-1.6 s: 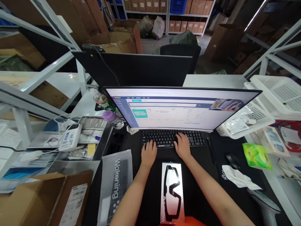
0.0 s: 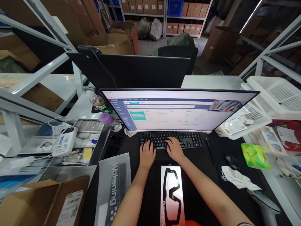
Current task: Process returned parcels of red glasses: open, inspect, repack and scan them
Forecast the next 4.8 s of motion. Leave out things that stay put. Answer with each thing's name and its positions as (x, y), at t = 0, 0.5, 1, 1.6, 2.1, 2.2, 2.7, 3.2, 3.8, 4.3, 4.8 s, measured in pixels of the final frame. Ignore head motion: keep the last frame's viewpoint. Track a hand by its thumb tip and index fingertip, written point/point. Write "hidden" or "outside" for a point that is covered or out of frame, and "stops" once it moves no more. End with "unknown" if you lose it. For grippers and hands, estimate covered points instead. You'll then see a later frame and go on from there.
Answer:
right hand: (168, 146)/(165, 141) (166, 147)/(163, 143) (163, 147)/(160, 141) (163, 145)/(162, 139) (168, 146)/(165, 142) (170, 147)/(167, 143) (171, 147)/(169, 144) (165, 147)/(162, 144) (164, 145)/(162, 137) (160, 146)/(159, 141) (165, 146)/(163, 137)

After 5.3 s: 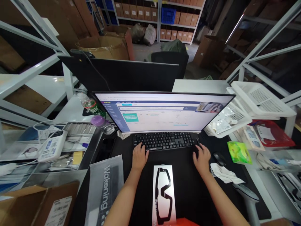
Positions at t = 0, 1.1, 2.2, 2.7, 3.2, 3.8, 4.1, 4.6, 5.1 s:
silver glasses box: (164, 194) (165, 194) (157, 200) (157, 199) (165, 200) (174, 202) stops
frosted plastic pouch with dark insert: (105, 190) (105, 190) (105, 190) (105, 190) (105, 190) (105, 190) (106, 195) (121, 185) (144, 203)
gray handheld barcode scanner: (248, 196) (248, 196) (245, 193) (259, 203) (224, 225) outside outside outside outside
left hand: (147, 150)/(145, 146) (169, 182)/(161, 164) (150, 181)/(138, 173) (142, 192)/(147, 194) unknown
right hand: (195, 152)/(196, 146) (217, 161)/(216, 155) (246, 198)/(252, 196) (252, 212)/(244, 204) outside outside outside outside outside

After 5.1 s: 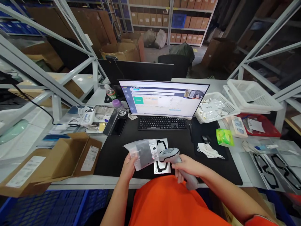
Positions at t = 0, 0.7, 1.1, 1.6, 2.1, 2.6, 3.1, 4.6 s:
frosted plastic pouch with dark insert: (142, 153) (129, 141) (128, 153) stops
gray handheld barcode scanner: (173, 159) (218, 156) (221, 157) (225, 159) stops
left hand: (138, 154)/(138, 149) (123, 153)/(125, 151) (119, 161)/(118, 162) (129, 167)/(115, 166) (128, 169)/(116, 167) (129, 168)/(117, 166) stops
right hand: (171, 167)/(166, 165) (214, 157)/(215, 158) unknown

